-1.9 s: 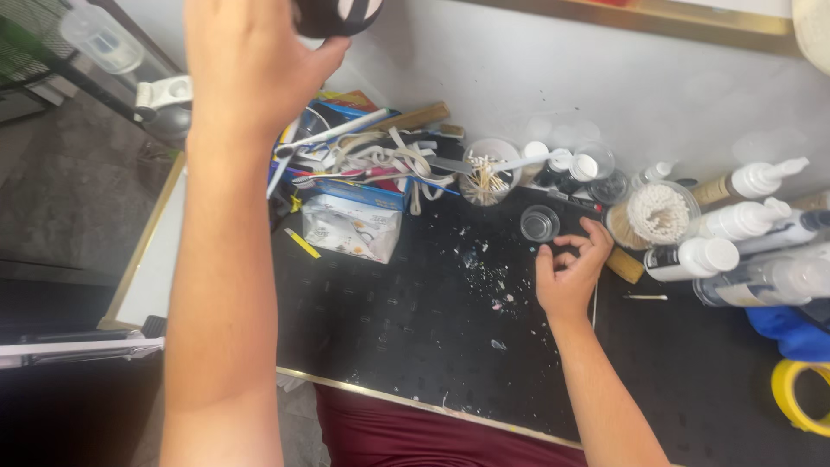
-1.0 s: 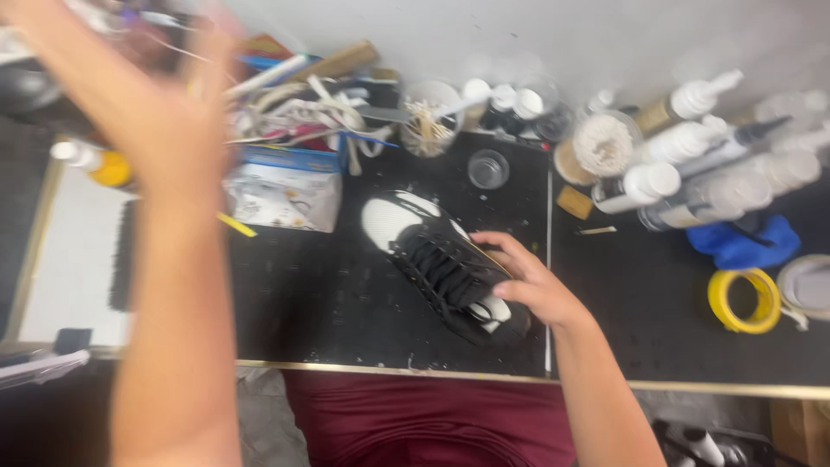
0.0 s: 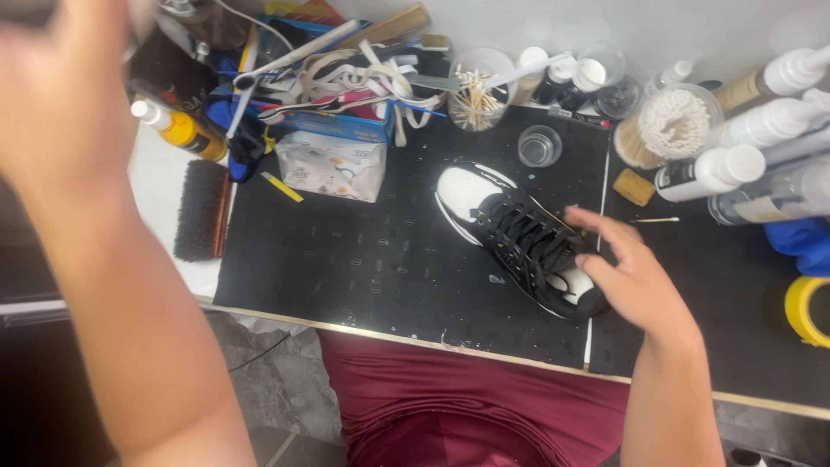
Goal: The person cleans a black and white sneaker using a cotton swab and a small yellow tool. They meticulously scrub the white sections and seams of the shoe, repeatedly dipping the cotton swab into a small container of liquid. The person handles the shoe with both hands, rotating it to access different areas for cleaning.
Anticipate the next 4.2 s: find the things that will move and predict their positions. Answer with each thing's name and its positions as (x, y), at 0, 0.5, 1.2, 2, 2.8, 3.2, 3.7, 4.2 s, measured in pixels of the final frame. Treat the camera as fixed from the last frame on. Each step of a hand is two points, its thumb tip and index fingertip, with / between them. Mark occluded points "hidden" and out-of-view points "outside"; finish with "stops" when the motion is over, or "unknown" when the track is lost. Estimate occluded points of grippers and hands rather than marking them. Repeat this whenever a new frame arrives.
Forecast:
black and white sneaker: (519, 240) (519, 240) (519, 240) (519, 240) (519, 240) (526, 228) (516, 209) (498, 204)
black and white sneaker: hidden (236, 292) (216, 297) (206, 300) (304, 222) stops
small yellow utility knife: (283, 187) hidden hidden (279, 193) (639, 314) (643, 269) (636, 257) (615, 251)
left hand: (150, 46)/(67, 8) (253, 370)/(167, 373) (239, 366)/(167, 377) (222, 376)/(145, 381) (279, 288)/(228, 258) (398, 306)/(391, 304) (611, 297)/(604, 258) (582, 260)/(572, 250)
right hand: (580, 265)/(565, 211) (344, 213)/(332, 197) (301, 202)/(283, 179) (288, 205)/(298, 190) (633, 323)/(645, 315) (644, 272)/(640, 267) (637, 258)/(631, 254) (617, 254)/(622, 254)

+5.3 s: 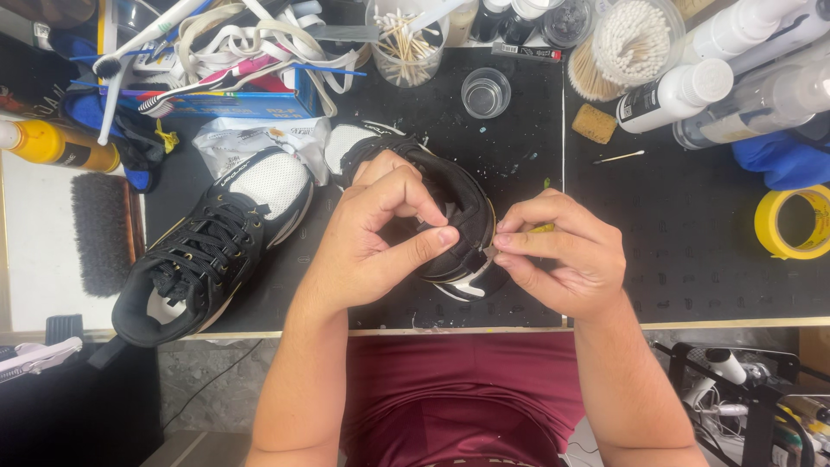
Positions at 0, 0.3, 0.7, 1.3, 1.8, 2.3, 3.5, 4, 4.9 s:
black and white sneaker: (415, 201) (416, 201) (416, 201) (417, 201) (417, 201) (418, 201) (418, 192) (422, 179) (419, 173)
left hand: (452, 241)/(431, 229) (457, 242)/(434, 230) (464, 244)/(441, 230) (466, 242)/(446, 230) (467, 244)/(445, 229) (468, 243)/(449, 230) (480, 243)/(464, 232) (508, 229)/(493, 225) (513, 221)/(498, 221)
right hand: (493, 253)/(502, 238) (494, 252)/(504, 239) (493, 255)/(505, 240) (497, 251)/(509, 238) (495, 256)/(504, 240) (502, 253)/(512, 240) (509, 248)/(520, 234) (531, 237)/(536, 224) (524, 234)/(530, 222)

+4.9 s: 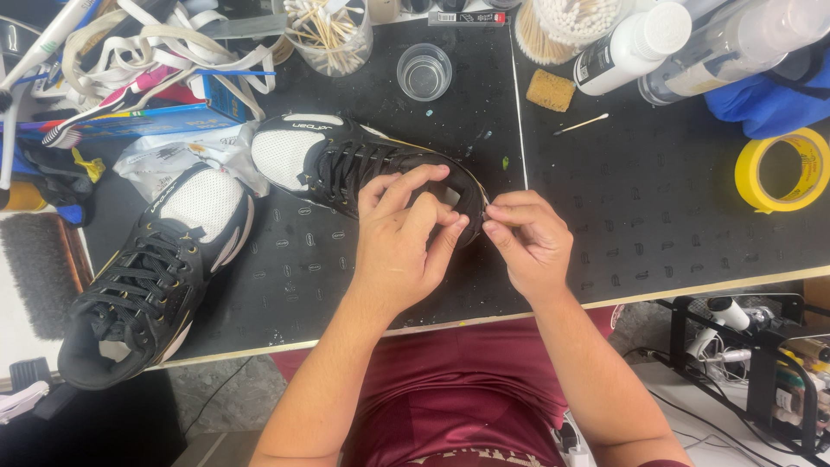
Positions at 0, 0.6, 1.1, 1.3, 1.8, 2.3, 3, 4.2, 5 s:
left hand: (465, 219)/(449, 222) (464, 219)/(448, 222) (465, 219)/(448, 222) (465, 220)/(448, 221) (464, 219)/(448, 221) (465, 220)/(448, 221) (460, 227)/(471, 209) (475, 231)/(458, 218) (474, 228)/(458, 219)

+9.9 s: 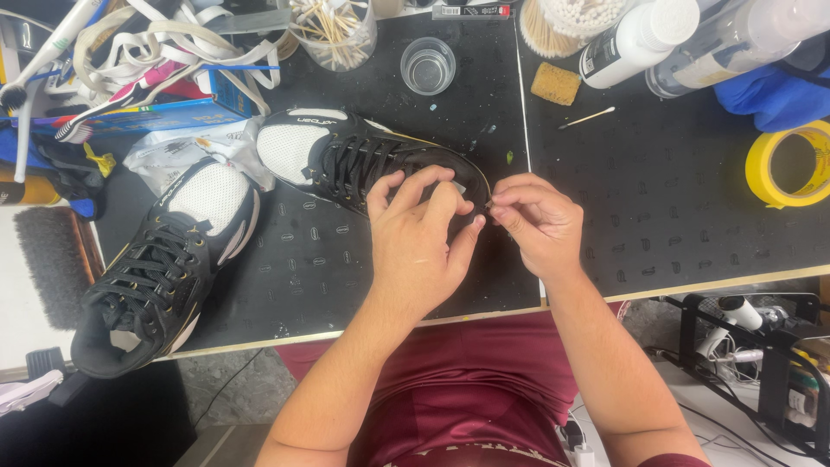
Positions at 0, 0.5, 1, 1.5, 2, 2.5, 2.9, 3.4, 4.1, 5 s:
black and white sneaker: (370, 167) (370, 167) (369, 167) (373, 167) (353, 175) (354, 171) (352, 171) (355, 171) (360, 167) (365, 163)
left hand: (479, 217)/(462, 210) (479, 217)/(461, 209) (478, 217)/(461, 209) (480, 220)/(462, 211) (447, 244)/(414, 245) (438, 247)/(402, 243) (441, 245)/(406, 240) (444, 244)/(412, 241) (469, 228)/(473, 202) (477, 220)/(473, 194)
right hand: (496, 210)/(498, 200) (497, 209)/(500, 200) (497, 210)/(497, 201) (507, 204)/(509, 191) (464, 216)/(471, 211) (453, 226)/(461, 220) (459, 215)/(466, 211) (464, 214)/(469, 209) (493, 197)/(493, 192) (490, 205)/(495, 201)

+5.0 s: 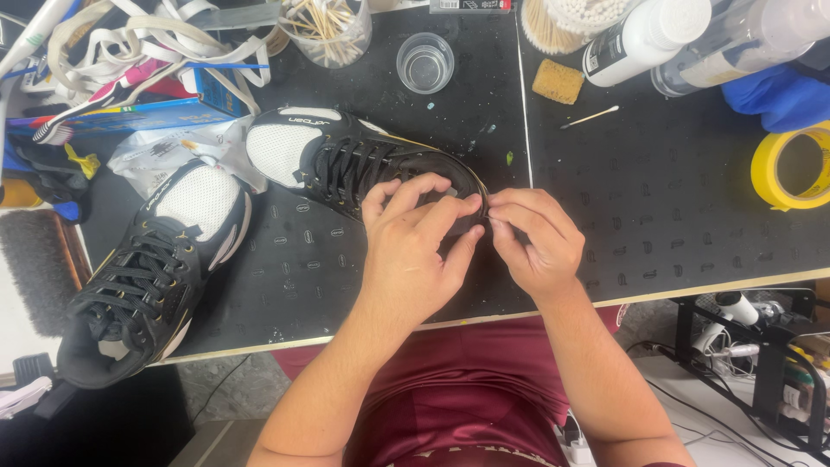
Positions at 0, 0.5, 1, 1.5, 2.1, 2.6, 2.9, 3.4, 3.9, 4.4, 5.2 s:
black and white sneaker: (363, 170) (365, 169) (365, 169) (365, 170) (365, 168) (365, 168) (365, 167) (361, 191) (356, 197) (389, 174) (398, 207)
small yellow utility knife: hidden hidden hidden hidden hidden hidden hidden (525, 216) (518, 243) (525, 228) (539, 201)
left hand: (479, 229)/(475, 202) (478, 228)/(477, 200) (477, 228)/(477, 201) (478, 226)/(478, 200) (478, 224)/(479, 197) (478, 226)/(479, 196) (479, 226)/(479, 196) (432, 279)/(423, 245) (436, 269)/(431, 235) (513, 214)/(508, 167) (351, 263)/(316, 180)
right hand: (492, 212)/(497, 208) (493, 209)/(496, 206) (493, 211)/(495, 207) (494, 210)/(499, 204) (491, 211)/(494, 207) (491, 210)/(495, 206) (496, 208)/(499, 203) (498, 227)/(510, 203) (467, 279)/(499, 205) (462, 260)/(527, 161) (492, 278)/(522, 143)

